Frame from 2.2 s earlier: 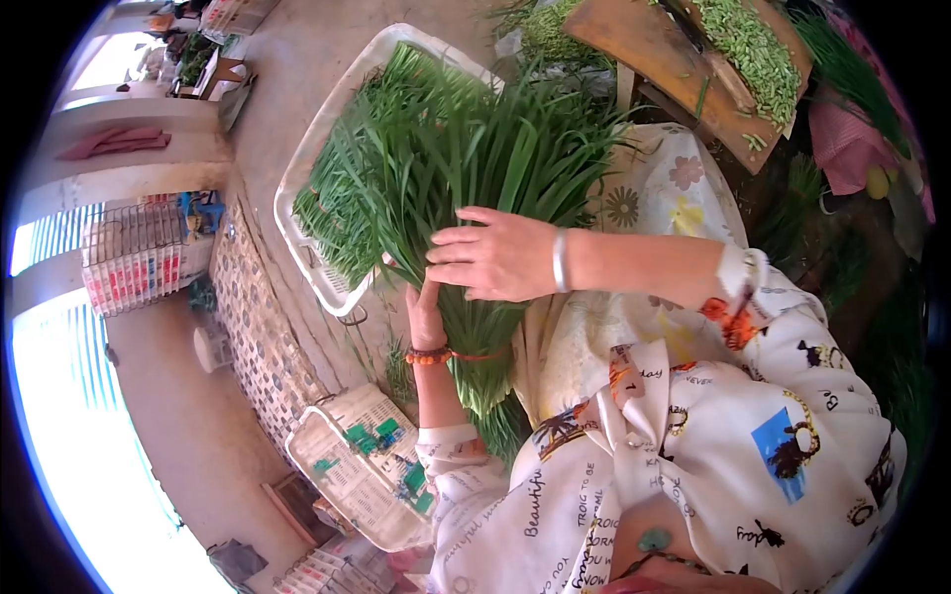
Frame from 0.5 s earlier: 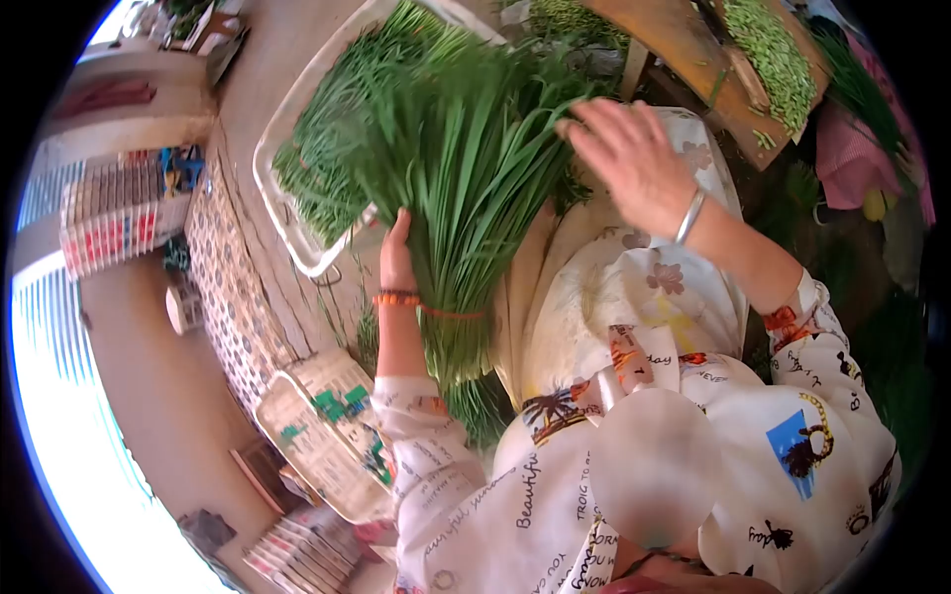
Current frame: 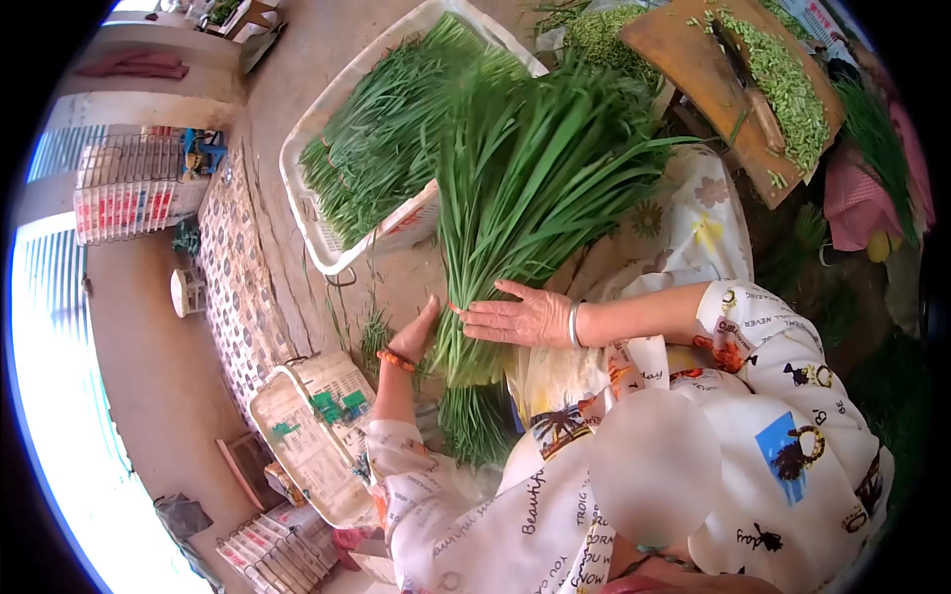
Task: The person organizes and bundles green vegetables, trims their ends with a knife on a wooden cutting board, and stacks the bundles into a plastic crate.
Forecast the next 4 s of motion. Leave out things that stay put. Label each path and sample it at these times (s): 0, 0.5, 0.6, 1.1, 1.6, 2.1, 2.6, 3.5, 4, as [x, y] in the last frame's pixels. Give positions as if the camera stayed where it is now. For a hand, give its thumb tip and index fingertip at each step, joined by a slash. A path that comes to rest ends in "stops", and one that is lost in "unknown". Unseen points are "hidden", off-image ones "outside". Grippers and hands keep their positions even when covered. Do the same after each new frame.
bundle of green chives tied with a red band: [502, 223] [454, 127] [465, 72] [528, 8] [479, 15] [295, 65] [300, 90] [416, 72] [427, 92]
left hand: [427, 297]/[447, 298] [280, 230]/[327, 168] [370, 164]/[291, 69] outside outside [187, 84]/[200, 70] [310, 76]/[311, 38] [407, 100]/[391, 58] [424, 112]/[411, 80]
right hand: [507, 327]/[464, 330] [463, 187]/[450, 40] [482, 49]/outside unknown

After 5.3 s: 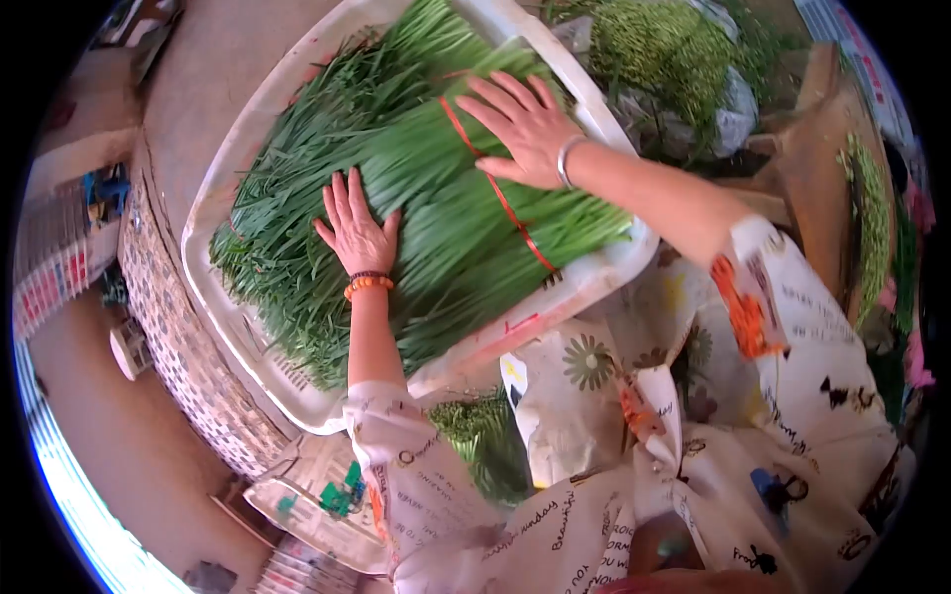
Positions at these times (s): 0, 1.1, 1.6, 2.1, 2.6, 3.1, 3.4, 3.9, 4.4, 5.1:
bundle of green chives tied with a red band: [404, 166] [384, 156] stops
left hand: [393, 209]/[353, 170] [450, 176]/[402, 141] [448, 164]/[408, 132] [448, 161]/[405, 130] [343, 317]/[302, 308] [605, 408]/[596, 375] [451, 278]/[449, 272] [419, 277]/[414, 274] [449, 261]/[448, 264] [698, 347]/[701, 313]
right hand: [485, 161]/[465, 97] [480, 117]/[490, 56] [478, 141]/[485, 73] [584, 205]/[563, 140] [806, 409]/[804, 394] [824, 424]/[826, 407] [815, 462]/[818, 449] [798, 453]/[798, 440] [785, 459]/[784, 446] [778, 456]/[778, 442]

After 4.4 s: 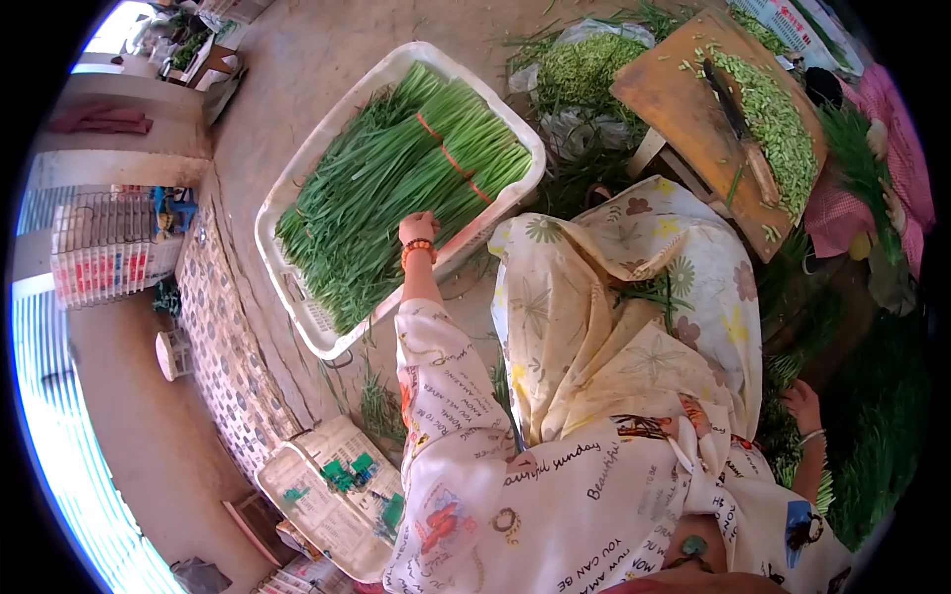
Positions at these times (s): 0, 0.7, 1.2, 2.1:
left hand: [429, 208]/[431, 215] [602, 225]/[600, 204] [535, 187]/[531, 184] [341, 257]/[337, 255]
right hand: [793, 387]/[790, 379] [785, 389]/[784, 379] [816, 422]/[818, 412] [795, 366]/[794, 357]

